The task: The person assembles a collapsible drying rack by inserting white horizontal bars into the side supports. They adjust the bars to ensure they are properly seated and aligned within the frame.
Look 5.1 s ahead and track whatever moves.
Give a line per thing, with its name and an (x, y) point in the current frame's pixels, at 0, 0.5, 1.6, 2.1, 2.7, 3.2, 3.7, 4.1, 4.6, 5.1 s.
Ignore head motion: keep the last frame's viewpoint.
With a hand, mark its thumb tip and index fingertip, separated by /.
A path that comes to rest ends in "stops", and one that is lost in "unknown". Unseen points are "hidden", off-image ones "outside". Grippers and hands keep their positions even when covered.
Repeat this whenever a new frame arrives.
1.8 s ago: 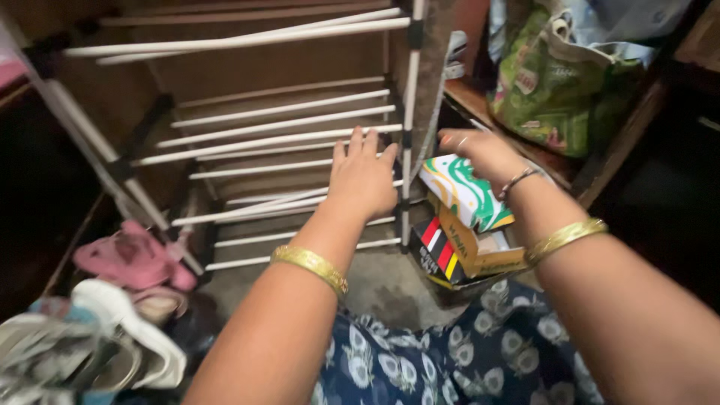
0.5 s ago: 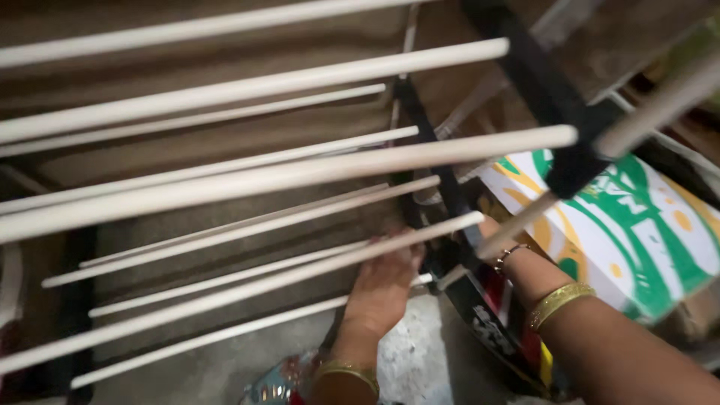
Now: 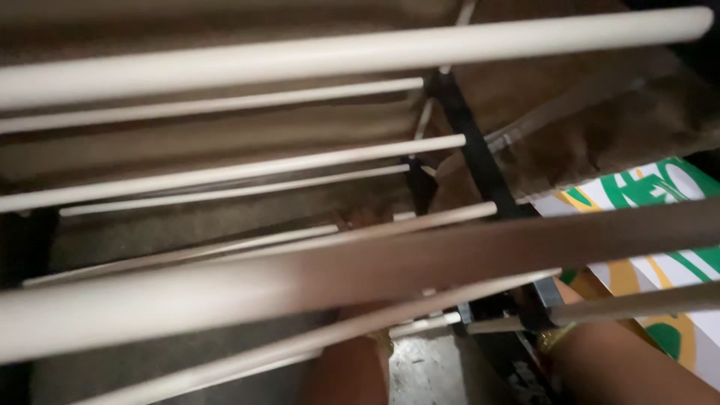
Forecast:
white rack rod: (219, 247) (232, 241) (224, 248) (222, 251) (226, 254) (210, 269) (212, 326) stops
white rack rod: (304, 343) (304, 343) (304, 343) (304, 343) (304, 343) (304, 343) (304, 343) (304, 343) (264, 310) (278, 327)
left hand: (388, 219)/(381, 204) (398, 223)/(397, 217) (396, 229)/(393, 221) (395, 227)/(388, 222) (393, 221)/(388, 211) (365, 289)/(357, 264) outside outside outside outside
right hand: (454, 256)/(448, 241) (444, 261)/(442, 243) (453, 260)/(441, 238) (456, 253)/(447, 233) (461, 247)/(452, 227) (477, 258)/(464, 235) outside outside outside outside/(229, 389)

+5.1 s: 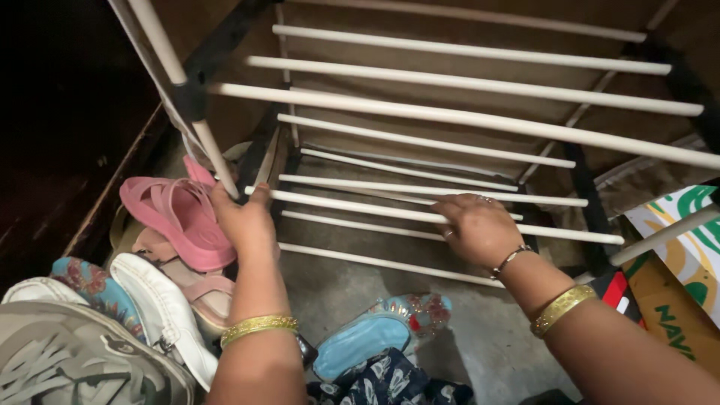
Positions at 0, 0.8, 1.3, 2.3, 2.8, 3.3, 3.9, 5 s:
white rack rod: (433, 218) (438, 219) (437, 219) (413, 222) (395, 205) (393, 213) (394, 212) (404, 211)
left hand: (265, 186)/(234, 174) (305, 207)/(232, 195) (478, 248)/(490, 222) (589, 249)/(587, 251) (578, 224)/(582, 219) (557, 241)/(558, 239) (561, 240)/(557, 239) (573, 244)/(576, 225)
right hand: (444, 230)/(436, 206) (476, 240)/(473, 219) (576, 253)/(568, 238) (616, 246)/(629, 237) (599, 235)/(604, 229) (582, 261)/(589, 233) (586, 263)/(593, 229) (567, 270)/(575, 244)

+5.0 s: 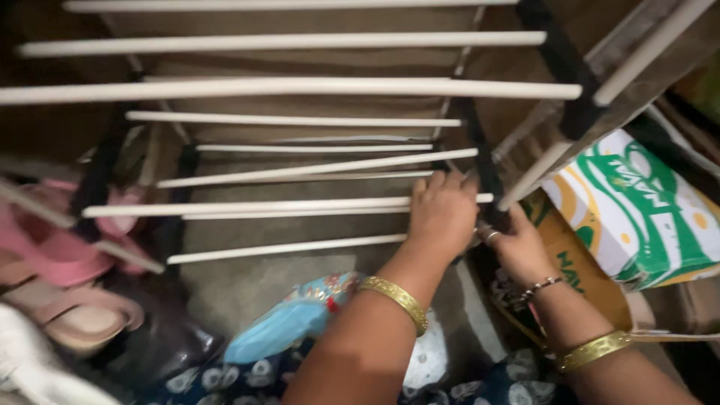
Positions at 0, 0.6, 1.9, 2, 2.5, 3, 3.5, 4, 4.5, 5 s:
left hand: (471, 206)/(471, 186) (371, 240)/(382, 223) (396, 235)/(404, 232) (397, 234)/(403, 231) (399, 224)/(405, 225) (401, 232)/(404, 232) (408, 235)/(411, 235) (461, 238)/(469, 232) (460, 236)/(463, 236) (460, 240)/(460, 241)
right hand: (479, 230)/(484, 201) (494, 247)/(486, 225) (467, 241)/(475, 230) (467, 241)/(474, 230) (464, 241)/(471, 235) (471, 240)/(476, 235) (469, 239)/(481, 229) (475, 249)/(481, 245) (473, 246)/(476, 233) (466, 247)/(476, 239)

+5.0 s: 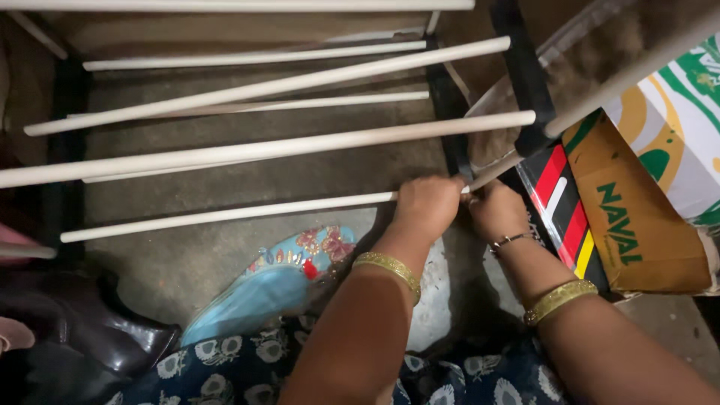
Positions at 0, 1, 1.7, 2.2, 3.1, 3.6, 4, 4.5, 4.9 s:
white rack rod: (268, 157) (268, 157) (268, 157) (268, 157) (268, 157) (252, 151) (264, 151) (278, 151) (266, 149)
left hand: (459, 192)/(457, 192) (436, 203)/(440, 200) (430, 187)/(431, 183) (412, 190)/(408, 187) (207, 216)/(160, 181) (86, 211)/(43, 184) (69, 201)/(33, 177) (58, 184)/(45, 175) (73, 188)/(55, 180)
right hand: (463, 197)/(474, 186) (466, 194)/(471, 183) (484, 208)/(474, 186) (481, 208)/(475, 181) (322, 246)/(304, 199) (173, 205)/(147, 171) (154, 175)/(141, 162) (139, 172)/(138, 164) (149, 167)/(141, 168)

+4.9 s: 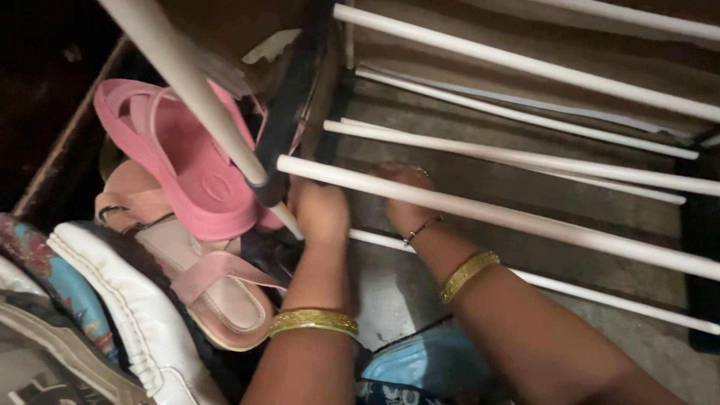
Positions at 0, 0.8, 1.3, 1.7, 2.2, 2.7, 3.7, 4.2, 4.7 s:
white rack rod: (512, 162) (512, 162) (512, 162) (512, 162) (462, 144) (462, 149) (458, 152) (449, 147) (448, 148)
left hand: (322, 177)/(308, 163) (502, 237)/(511, 176) (633, 310)/(635, 261) (570, 237)/(574, 208) (575, 182)/(576, 165) (580, 177)/(577, 159) (614, 185)/(609, 174) (649, 186)/(639, 185) (648, 186)/(643, 178)
right hand: (382, 180)/(372, 177) (562, 267)/(581, 218) (701, 340)/(716, 287) (628, 276)/(657, 236) (657, 217)/(676, 208) (663, 218)/(680, 207) (657, 218)/(674, 207) (653, 219)/(668, 199) (656, 220)/(668, 200)

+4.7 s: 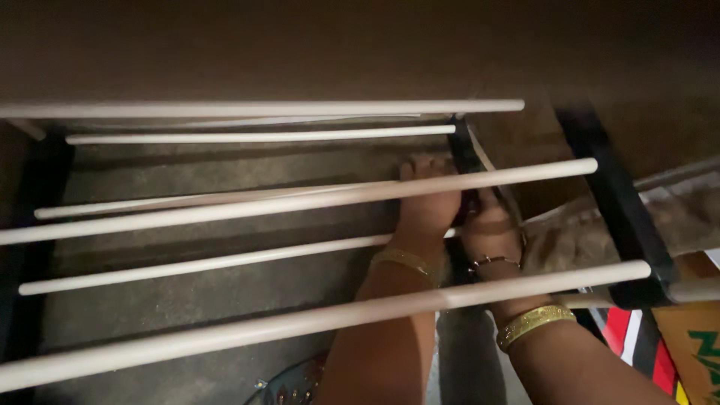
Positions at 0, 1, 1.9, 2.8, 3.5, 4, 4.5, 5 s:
white rack rod: (248, 196) hidden (258, 187) (285, 205) stops
left hand: (452, 173)/(448, 166) (456, 167)/(453, 162) (426, 185)/(420, 169) (334, 243)/(307, 207) (326, 250)/(309, 211) (300, 262)/(281, 214) (270, 287)/(252, 232) outside
right hand: (471, 202)/(476, 179) (469, 205)/(478, 179) (468, 212)/(491, 189) (407, 237)/(421, 193) (397, 256)/(410, 209) (341, 264)/(338, 232) (306, 307)/(302, 251) outside

